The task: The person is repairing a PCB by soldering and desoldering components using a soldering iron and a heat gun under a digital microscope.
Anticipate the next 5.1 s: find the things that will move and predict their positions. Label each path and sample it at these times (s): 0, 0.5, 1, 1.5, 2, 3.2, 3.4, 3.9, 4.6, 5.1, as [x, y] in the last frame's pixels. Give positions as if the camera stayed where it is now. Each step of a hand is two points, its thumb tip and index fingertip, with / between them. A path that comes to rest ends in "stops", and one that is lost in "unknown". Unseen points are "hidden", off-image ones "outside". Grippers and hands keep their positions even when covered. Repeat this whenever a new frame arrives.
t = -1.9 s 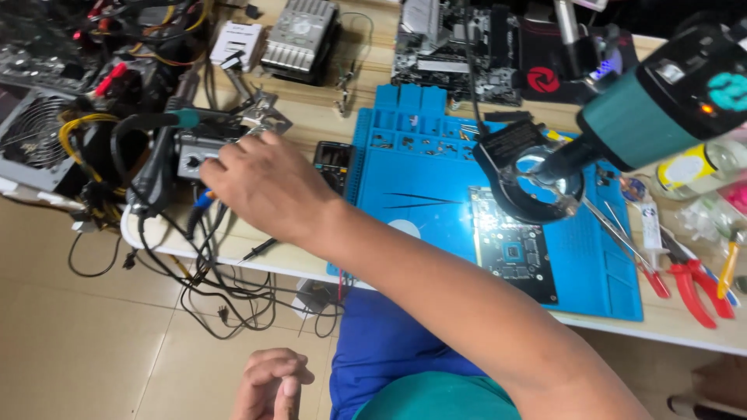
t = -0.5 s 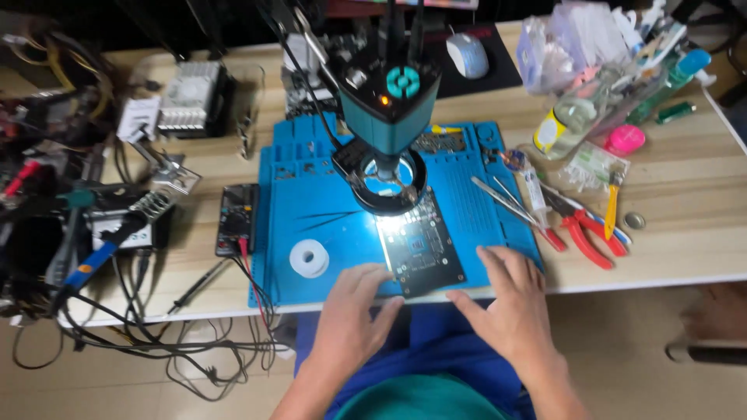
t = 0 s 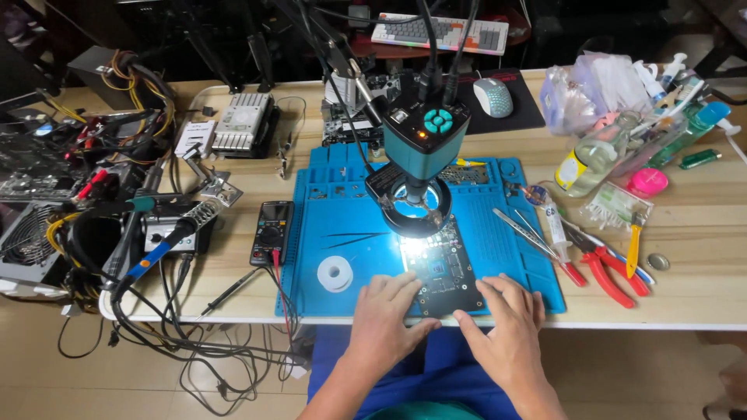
black graphics card circuit board: [439, 268] [437, 268] [439, 266] [438, 266] [437, 266] [441, 268] [440, 268] [442, 263] [439, 252] [440, 243]
left hand: [437, 326]/[420, 282] [438, 329]/[419, 281] [437, 325]/[417, 281] [437, 322]/[418, 282] [440, 320]/[425, 295] [438, 321]/[431, 306] [438, 319]/[431, 307] [422, 315]/[436, 297] [404, 303]/[403, 288] [405, 302]/[402, 283]
right hand: [460, 315]/[475, 285] [467, 311]/[474, 287] [467, 311]/[474, 285] [465, 312]/[472, 287] [462, 317]/[473, 288] [470, 310]/[479, 282] [469, 310]/[478, 280] [437, 313]/[476, 258] [455, 292]/[471, 240] [473, 273]/[471, 243]

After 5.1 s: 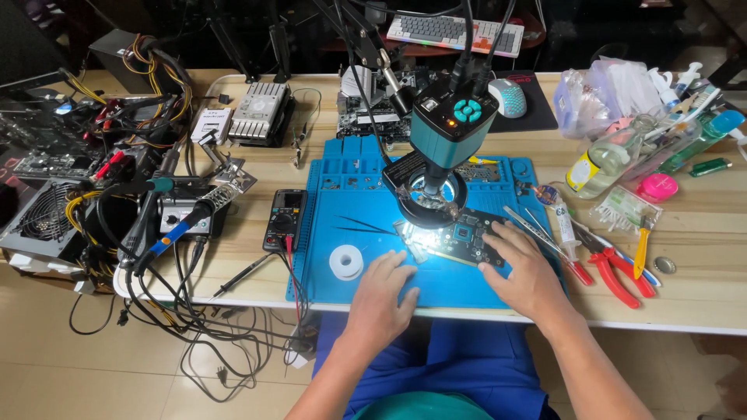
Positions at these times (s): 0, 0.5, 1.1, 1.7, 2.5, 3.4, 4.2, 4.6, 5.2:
black graphics card circuit board: [452, 236] [451, 227] [452, 223] [453, 222] [451, 226] [456, 222] [457, 221] [453, 222] [450, 233]
left hand: [417, 291]/[414, 272] [417, 283]/[410, 255] [422, 265]/[398, 218] [417, 257]/[407, 238] [419, 253]/[406, 243] [414, 251]/[410, 240] [414, 245]/[408, 238] [409, 245]/[406, 244] [406, 259]/[404, 259]
right hand: [484, 266]/[483, 236] [486, 251]/[488, 232] [479, 253]/[493, 235] [479, 250]/[494, 228] [480, 255]/[493, 231] [484, 253]/[496, 231] [483, 253]/[493, 230] [484, 259]/[491, 234] [486, 259]/[491, 240]

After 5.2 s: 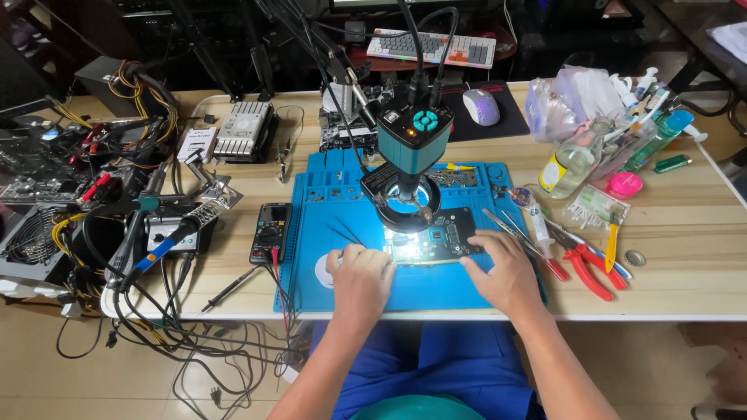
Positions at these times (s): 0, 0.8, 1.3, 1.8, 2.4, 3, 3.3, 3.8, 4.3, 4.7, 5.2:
black graphics card circuit board: [431, 238] [429, 238] [430, 231] [431, 228] [432, 228] [433, 226] [434, 226] [436, 225] stops
left hand: [390, 266]/[388, 265] [390, 266]/[380, 258] [391, 260]/[384, 246] [398, 258]/[383, 243] [400, 257]/[389, 251] [401, 254]/[389, 245] [401, 252]/[387, 243] [396, 253]/[388, 242] [372, 239]/[366, 226] [419, 187]/[398, 161] [426, 193]/[415, 180]
right hand: [466, 261]/[469, 243] [463, 260]/[469, 241] [460, 254]/[470, 236] [461, 250]/[471, 234] [461, 252]/[471, 235] [461, 247]/[471, 235] stops

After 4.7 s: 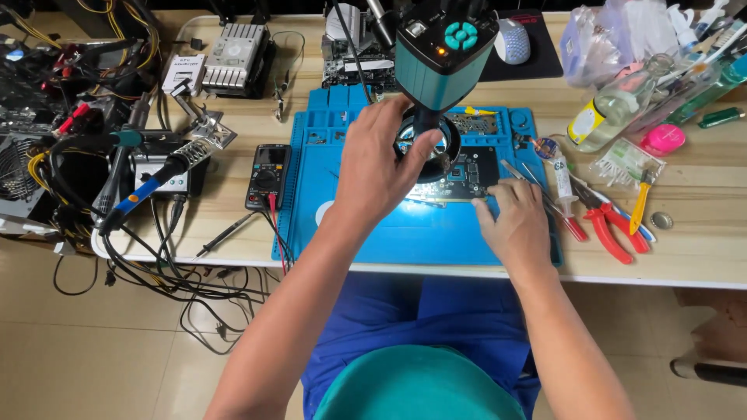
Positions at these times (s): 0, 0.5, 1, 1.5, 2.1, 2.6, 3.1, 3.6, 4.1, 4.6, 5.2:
teal digital microscope with ring light: [440, 78] [443, 89] [443, 94] [441, 98] [445, 99] stops
left hand: [440, 133]/[416, 101] [448, 141]/[435, 125] [449, 144]/[434, 132] [448, 146]/[431, 139] [450, 148]/[433, 143] [449, 146]/[433, 141] [453, 143]/[437, 133] [451, 146]/[436, 135] [451, 150]/[427, 119] [374, 206]/[370, 200] [401, 205]/[403, 193]

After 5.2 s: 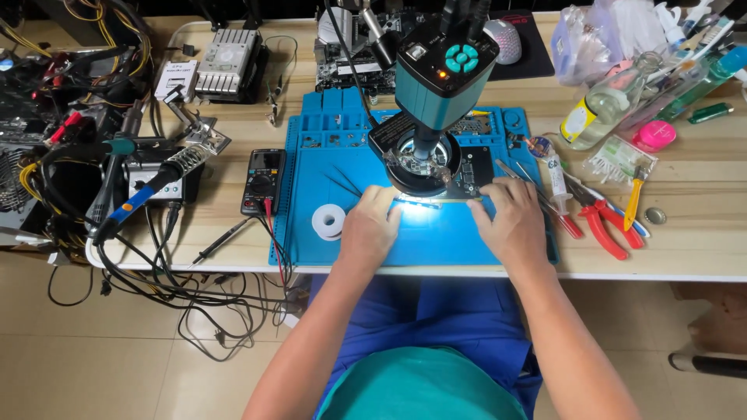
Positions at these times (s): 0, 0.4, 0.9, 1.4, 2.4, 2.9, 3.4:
left hand: [396, 207]/[397, 195] [393, 209]/[396, 197] [396, 210]/[397, 200] [396, 210]/[397, 197] [393, 211]/[398, 195] [397, 213]/[394, 198] [408, 222]/[399, 222]
right hand: [472, 203]/[485, 192] [474, 204]/[483, 194] [435, 214]/[440, 210] [441, 210]/[440, 211] [443, 207]/[442, 211] [441, 210]/[444, 205] [448, 199]/[452, 199]

